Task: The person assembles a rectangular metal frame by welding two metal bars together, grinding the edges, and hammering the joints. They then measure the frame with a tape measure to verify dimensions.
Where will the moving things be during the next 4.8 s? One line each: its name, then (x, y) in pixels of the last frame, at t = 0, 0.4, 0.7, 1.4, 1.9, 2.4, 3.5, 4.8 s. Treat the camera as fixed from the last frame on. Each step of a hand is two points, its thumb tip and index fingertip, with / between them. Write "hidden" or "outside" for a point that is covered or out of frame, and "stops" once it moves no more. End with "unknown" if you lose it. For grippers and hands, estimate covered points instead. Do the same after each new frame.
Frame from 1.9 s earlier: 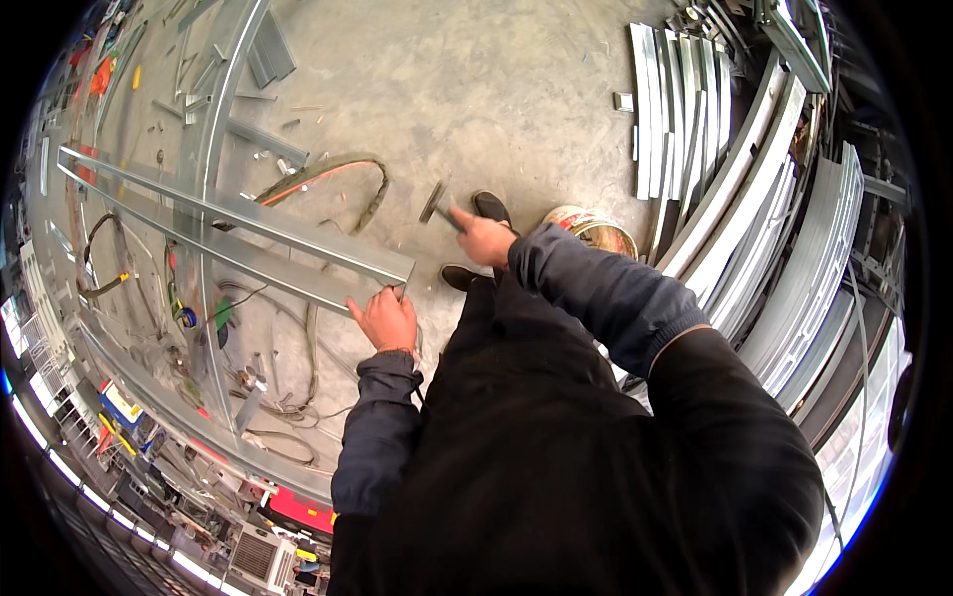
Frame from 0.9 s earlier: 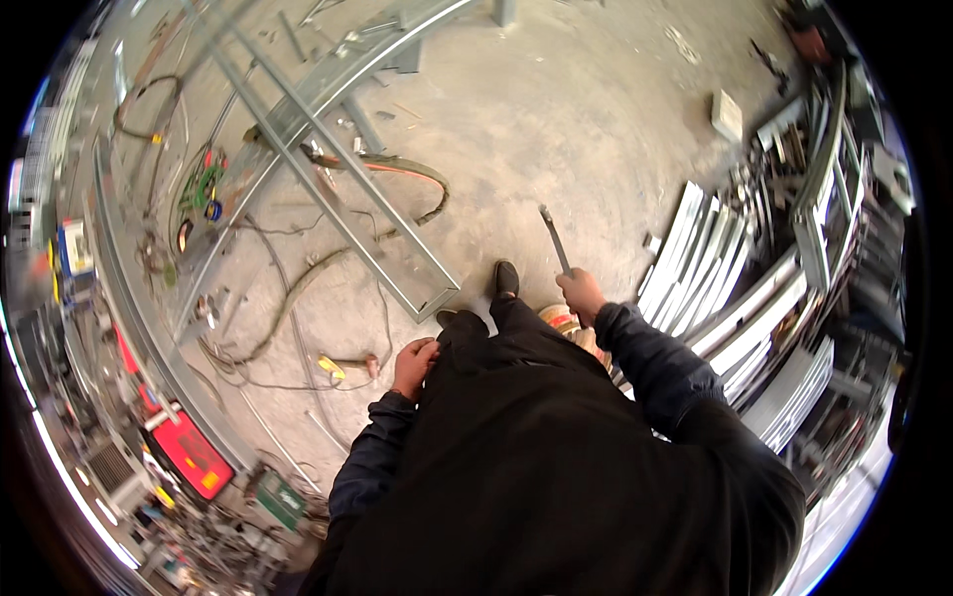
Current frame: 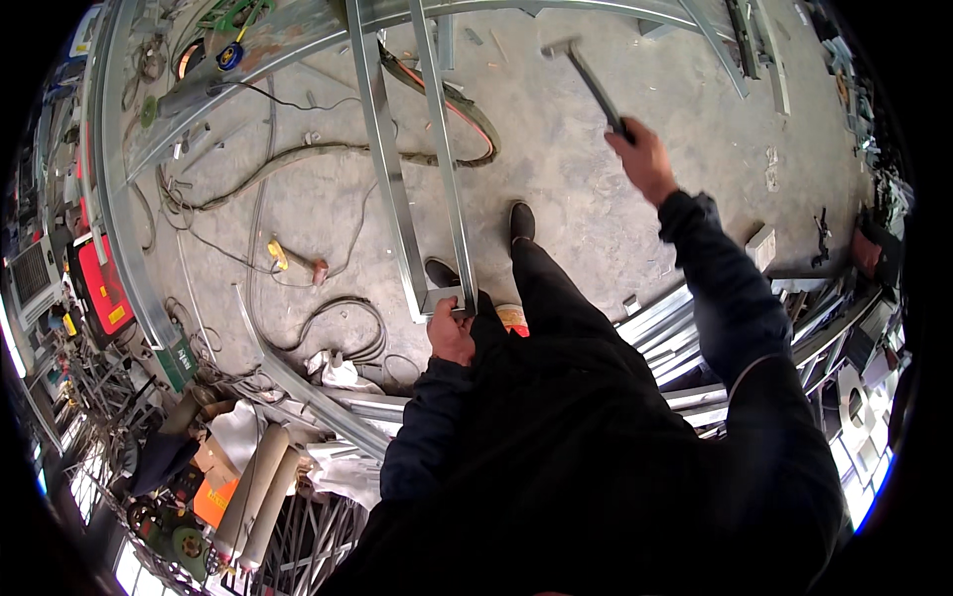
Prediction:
hammer: (596, 89) (583, 12) outside outside (637, 9) stops
rectangular metal frame: (408, 119) (396, 53) (392, 39) (393, 36) outside stops
tape measure: (229, 57) (229, 57) (229, 57) (229, 57) (229, 57) (229, 57) (262, 249) (451, 375)
left hand: (449, 298)/(454, 303) (446, 303)/(451, 306) (448, 308)/(455, 312) (455, 299)/(465, 307) (390, 339)/(393, 326) (305, 356)/(300, 345) (238, 249)/(258, 234) (248, 40)/(266, 52)
right hand: (609, 135)/(617, 134) (601, 44)/(603, 37) (610, 9)/(612, 3) (612, 42)/(621, 17) (460, 228)/(454, 203) (267, 94)/(259, 73) (247, 282)/(242, 232) (445, 386)/(455, 345)

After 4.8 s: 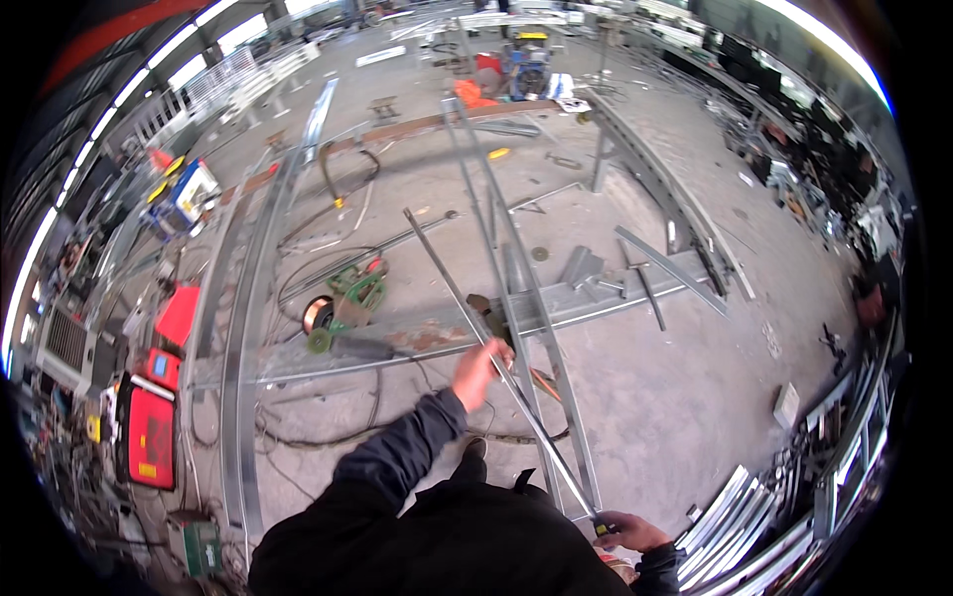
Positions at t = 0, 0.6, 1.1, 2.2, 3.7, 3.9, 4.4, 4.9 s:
tape measure: (605, 526) (585, 538) (528, 309) (507, 301) (563, 539) stops
left hand: (487, 336)/(496, 346) (454, 197)/(463, 205) (448, 365)/(437, 333) (442, 355)/(440, 337) (516, 493)/(555, 485) (514, 495)/(554, 485) (518, 497)/(553, 486) (521, 500)/(556, 487)
right hand: (596, 542)/(595, 522) (586, 567)/(580, 550) (508, 290)/(515, 288) (486, 279)/(494, 282) (553, 546)/(566, 529) stops

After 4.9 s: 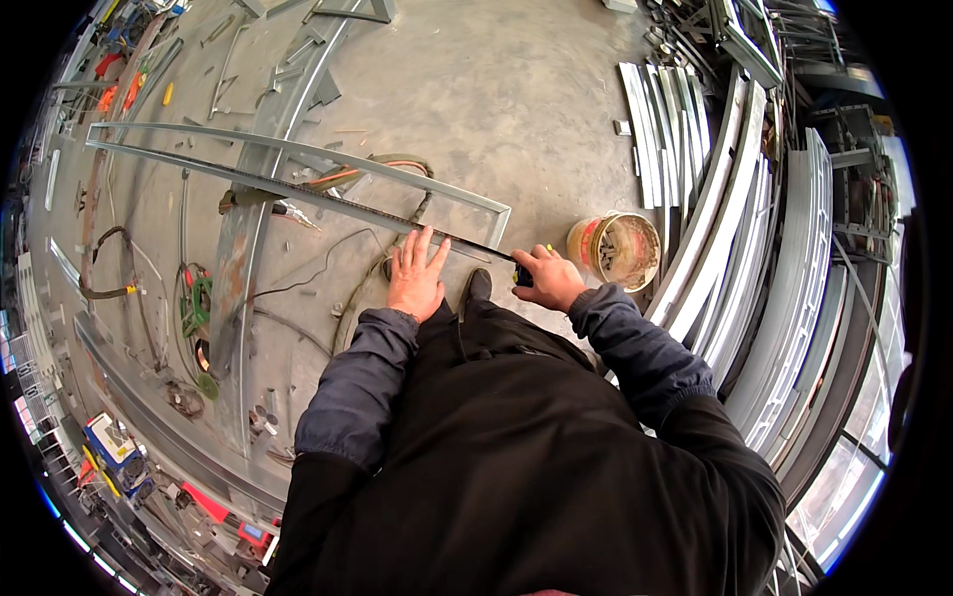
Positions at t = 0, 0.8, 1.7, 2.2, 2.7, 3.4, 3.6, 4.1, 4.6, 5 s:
tape measure: (523, 274) (532, 272) (529, 271) (530, 267) (541, 245) (539, 225) stops
left hand: (439, 283)/(447, 239) (408, 246)/(390, 228) (300, 177)/(313, 180) (309, 173)/(321, 175) (344, 184)/(348, 180) (410, 268)/(411, 225) (411, 268)/(411, 224) unknown
right hand: (519, 292)/(516, 255) (525, 295)/(521, 263) (532, 292)/(520, 266) (531, 289)/(521, 263) (539, 265)/(532, 240) (538, 242)/(531, 217) stops

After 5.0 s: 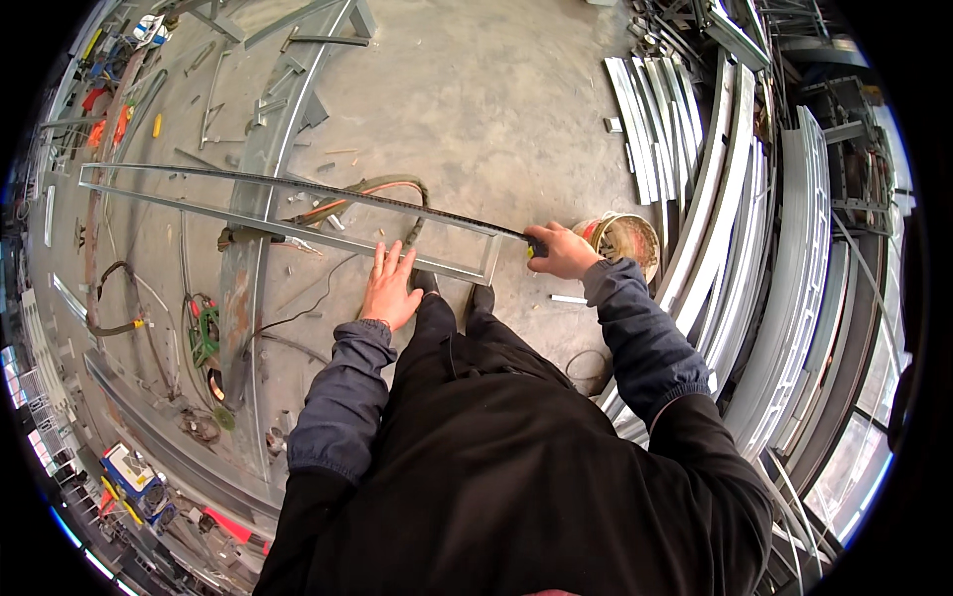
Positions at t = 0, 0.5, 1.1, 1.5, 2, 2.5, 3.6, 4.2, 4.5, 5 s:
tape measure: (536, 247) (537, 264) (528, 303) (523, 309) (523, 313) (518, 316) (512, 292) stops
left hand: (417, 292)/(410, 250) (396, 238)/(382, 226) (319, 221)/(324, 212) (321, 232)/(319, 222) (323, 237)/(325, 228) (322, 240)/(325, 232) (427, 268)/(432, 274) (438, 264)/(441, 273) stops
right hand: (534, 263)/(528, 232) (537, 287)/(528, 254) (530, 324)/(518, 296) (526, 330)/(512, 306) (527, 330)/(511, 308) (521, 335)/(511, 313) (503, 294)/(504, 294) stops

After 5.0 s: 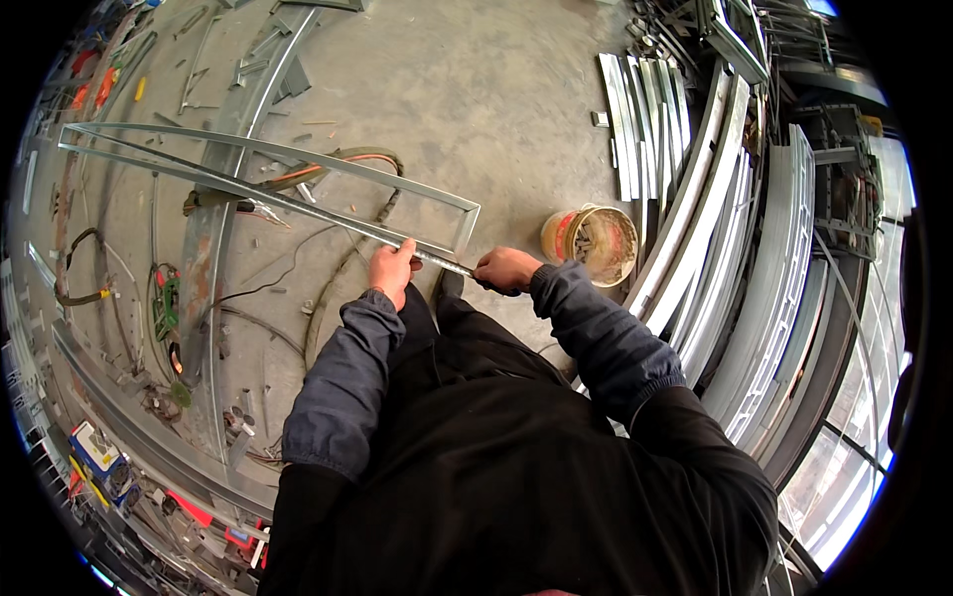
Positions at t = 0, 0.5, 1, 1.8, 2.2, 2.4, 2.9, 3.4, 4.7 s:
tape measure: (488, 277) (490, 278) (487, 275) (509, 260) (521, 226) (520, 222) (518, 220) (519, 217) (497, 216)
left hand: (411, 239)/(415, 251) (412, 239)/(416, 252) (412, 240)/(414, 253) (337, 192)/(341, 199) (306, 167)/(308, 170) (307, 165)/(306, 169) (304, 165)/(304, 170) (305, 165)/(305, 170) (223, 156)/(208, 160)
right hand: (478, 274)/(483, 279) (478, 274)/(483, 281) (480, 276)/(484, 281) (501, 253)/(508, 257) (512, 220)/(515, 222) (513, 217)/(515, 218) (510, 216)/(512, 217) (511, 212)/(511, 215) (492, 214)/(493, 214)

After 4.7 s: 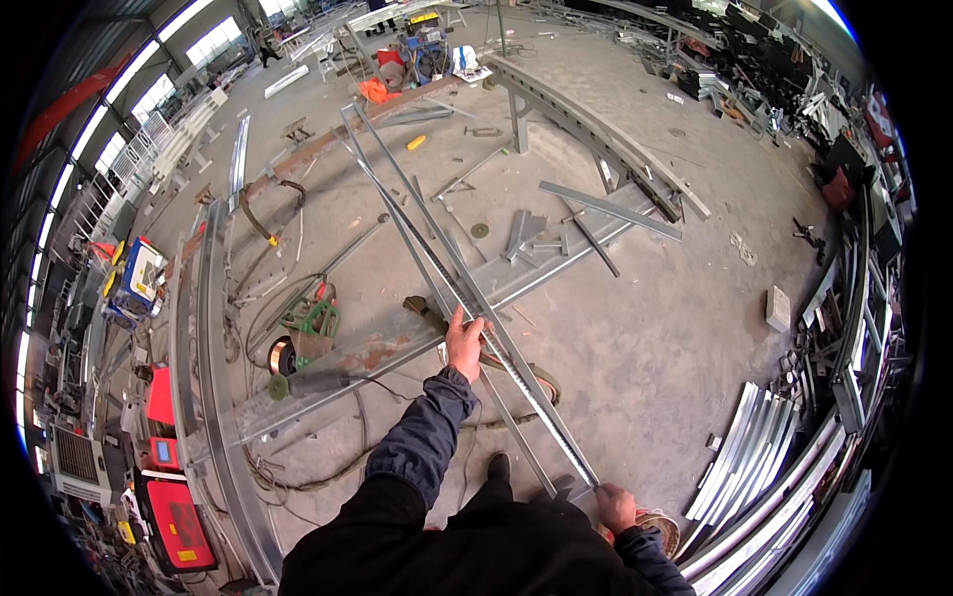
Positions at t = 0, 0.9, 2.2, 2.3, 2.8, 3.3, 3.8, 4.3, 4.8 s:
left hand: (479, 320)/(462, 304) (494, 333)/(481, 317) (495, 336)/(479, 323) (494, 336)/(478, 322) (493, 336)/(482, 322) (494, 337)/(478, 324) (492, 332)/(484, 317) (485, 319)/(472, 301) (478, 320)/(474, 307)

